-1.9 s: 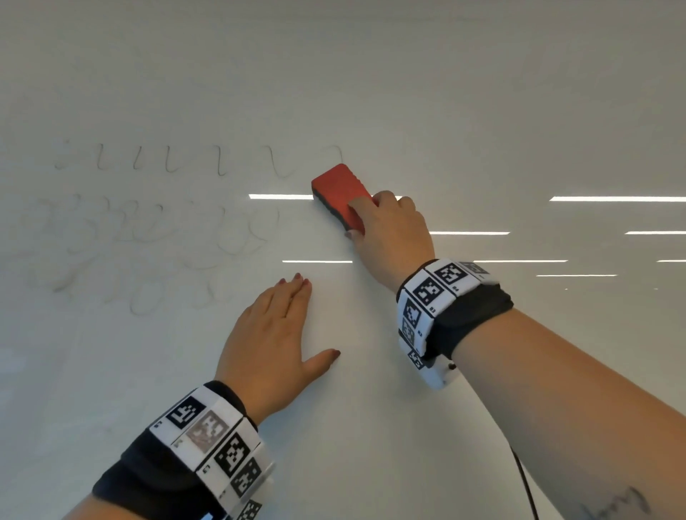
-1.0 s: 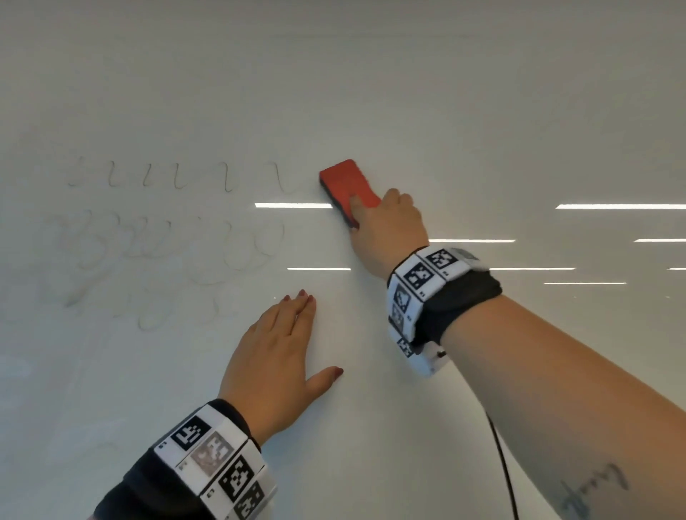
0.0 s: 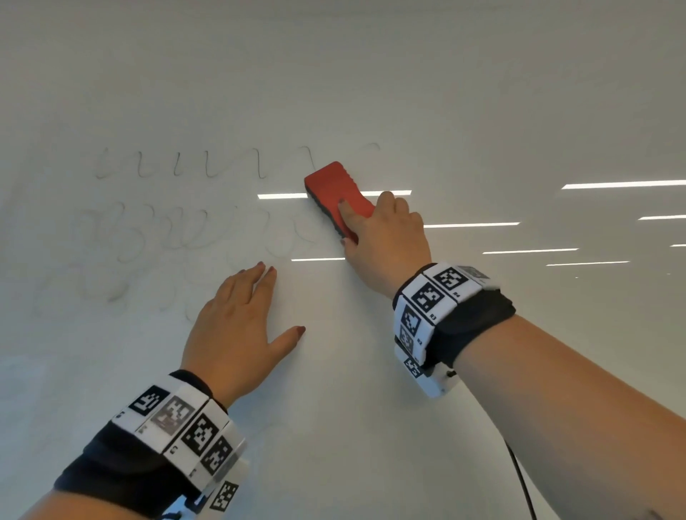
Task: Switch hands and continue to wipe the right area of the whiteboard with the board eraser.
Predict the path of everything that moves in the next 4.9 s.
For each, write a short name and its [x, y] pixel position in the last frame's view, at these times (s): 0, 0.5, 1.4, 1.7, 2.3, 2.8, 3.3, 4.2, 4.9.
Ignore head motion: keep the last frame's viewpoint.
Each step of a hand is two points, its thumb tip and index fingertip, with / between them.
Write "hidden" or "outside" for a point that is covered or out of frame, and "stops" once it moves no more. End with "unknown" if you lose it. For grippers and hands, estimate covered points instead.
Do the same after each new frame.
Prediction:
red board eraser: [340, 201] [359, 163] [290, 241] [350, 189] [313, 234] [247, 272] [282, 213] [219, 212] [279, 171]
left hand: [301, 324]/[271, 266] [300, 321]/[271, 260] [284, 331]/[261, 269] [235, 320]/[203, 259] [230, 321]/[201, 263] [231, 328]/[201, 265] [231, 323]/[198, 262] [221, 326]/[197, 258] [201, 315]/[171, 248]
right hand: [349, 232]/[348, 195] [367, 193]/[368, 166] [307, 266]/[297, 227] [358, 219]/[356, 182] [319, 265]/[317, 225] [258, 304]/[253, 264] [287, 244]/[288, 206] [225, 246]/[227, 205] [279, 199]/[287, 172]

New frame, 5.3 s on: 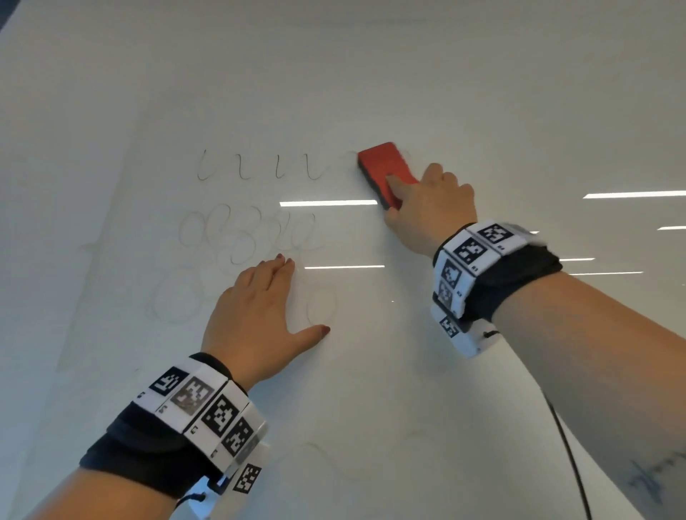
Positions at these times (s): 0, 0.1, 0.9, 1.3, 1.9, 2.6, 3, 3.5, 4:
red board eraser: [388, 177] [408, 166] [395, 168] [321, 172] [326, 169] [370, 160] [283, 217] [319, 245] [366, 244]
left hand: [329, 317]/[290, 248] [328, 319]/[290, 248] [324, 322]/[289, 248] [317, 325]/[286, 247] [279, 321]/[246, 247] [278, 322]/[247, 248] [280, 324]/[248, 251] [278, 326]/[248, 254] [282, 350]/[250, 276]
right hand: [393, 201]/[391, 171] [414, 191]/[413, 164] [399, 194]/[398, 161] [330, 200]/[327, 166] [331, 199]/[333, 167] [370, 188]/[374, 159] [292, 246]/[288, 205] [329, 274]/[323, 230] [368, 280]/[370, 235]

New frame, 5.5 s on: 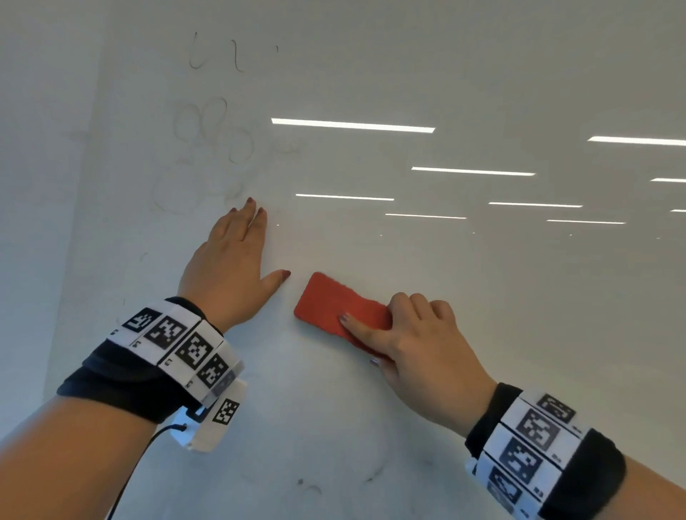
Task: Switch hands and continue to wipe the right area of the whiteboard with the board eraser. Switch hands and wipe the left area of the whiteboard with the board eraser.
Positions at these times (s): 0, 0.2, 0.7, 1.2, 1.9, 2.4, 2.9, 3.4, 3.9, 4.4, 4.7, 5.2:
red board eraser: [345, 314] [366, 322] [407, 257] [408, 263] [421, 251] [461, 287] [490, 352] [448, 304] [473, 411] [370, 319] [393, 370] [358, 335]
left hand: [287, 265]/[258, 204] [285, 264]/[259, 206] [375, 284]/[370, 216] [384, 282]/[397, 234] [407, 279]/[406, 227] [449, 320]/[447, 265] [482, 392]/[475, 330] [447, 337]/[430, 284] [464, 453]/[459, 389] [370, 355]/[347, 303] [390, 408]/[376, 349] [351, 370]/[344, 312]
right hand: [376, 353]/[350, 310] [405, 341]/[368, 315] [431, 294]/[424, 237] [485, 273]/[479, 234] [547, 279]/[511, 234] [548, 285]/[515, 241] [549, 315]/[521, 273] [548, 337]/[520, 293] [531, 370]/[502, 323] [504, 404]/[474, 349] [495, 409]/[461, 350] [479, 418]/[447, 355]

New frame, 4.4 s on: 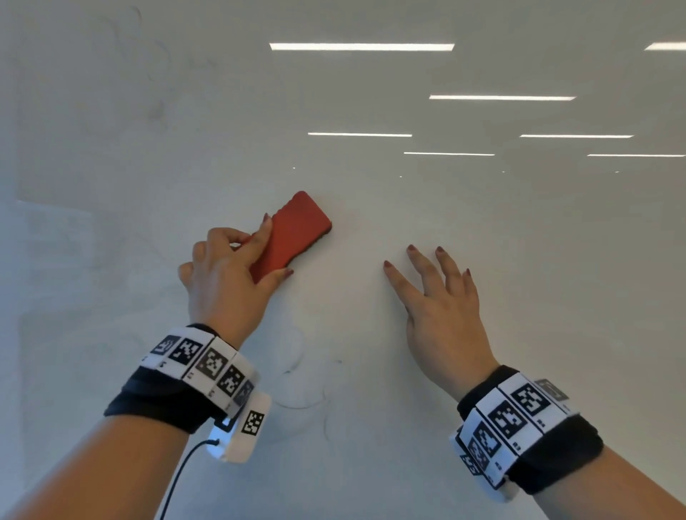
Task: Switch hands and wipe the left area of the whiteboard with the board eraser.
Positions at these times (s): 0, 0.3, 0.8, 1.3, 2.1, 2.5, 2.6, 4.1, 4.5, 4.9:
red board eraser: [288, 236] [308, 282] [276, 250] [315, 415] [343, 396] [316, 400] [320, 351] [367, 444] outside [326, 428]
left hand: [287, 268]/[266, 221] [304, 314]/[293, 263] [270, 281]/[263, 229] [300, 455]/[309, 398] [323, 420]/[328, 373] [305, 432]/[299, 390] [309, 386]/[299, 341] [351, 482]/[354, 430] outside [310, 461]/[316, 411]
right hand: [419, 316]/[393, 266] [406, 319]/[379, 265] [388, 325]/[361, 269] [391, 336]/[367, 285] [410, 366]/[387, 317] [435, 386]/[409, 337] [443, 387]/[417, 338] [461, 437]/[436, 386] [461, 436]/[437, 381] [383, 434]/[365, 384]

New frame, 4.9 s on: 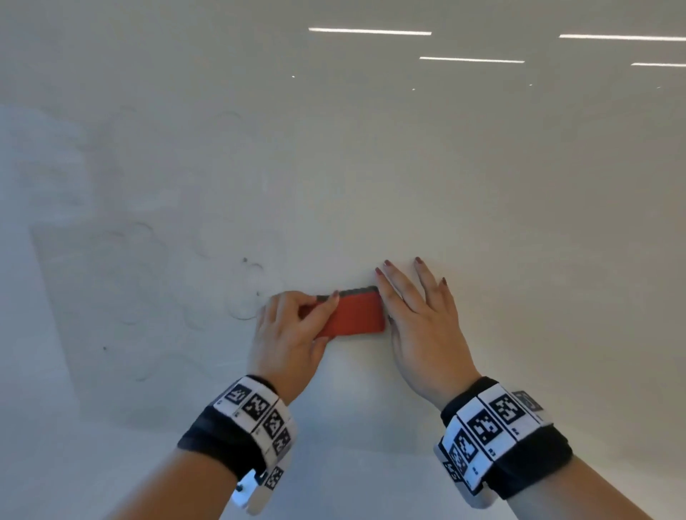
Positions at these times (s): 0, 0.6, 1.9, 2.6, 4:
red board eraser: [342, 313] [275, 296] [266, 237] [230, 229] [211, 251]
left hand: [326, 341]/[332, 297] [261, 324]/[259, 279] [255, 268]/[253, 221] [226, 261]/[219, 212] [201, 278]/[201, 230]
right hand: [397, 318]/[382, 273] [366, 307]/[348, 261] [357, 307]/[339, 256] [339, 303]/[324, 253] [301, 293]/[305, 241]

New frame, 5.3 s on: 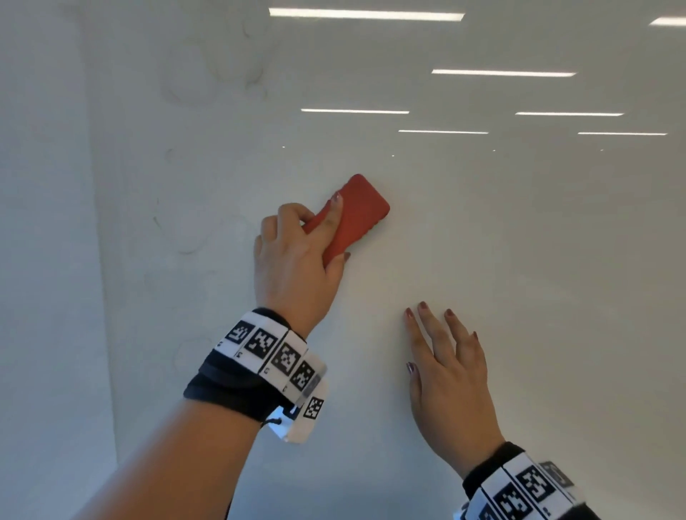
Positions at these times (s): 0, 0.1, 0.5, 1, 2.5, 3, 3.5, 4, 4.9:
red board eraser: [347, 218] [375, 229] [369, 258] [293, 146] [343, 89] [322, 11] [322, 19] [316, 16] outside
left hand: [342, 256]/[332, 202] [363, 264]/[360, 209] [358, 293]/[355, 239] [297, 183]/[272, 125] [337, 125]/[329, 58] [323, 49]/outside [324, 58]/outside [313, 52]/outside [297, 30]/outside
right hand: [420, 366]/[414, 316] [419, 366]/[413, 316] [421, 335]/[417, 287] [421, 262]/[419, 219] [397, 178]/[393, 140] [399, 182]/[396, 142] [384, 138]/[385, 89] [366, 115]/[365, 66] [342, 93]/[339, 42]

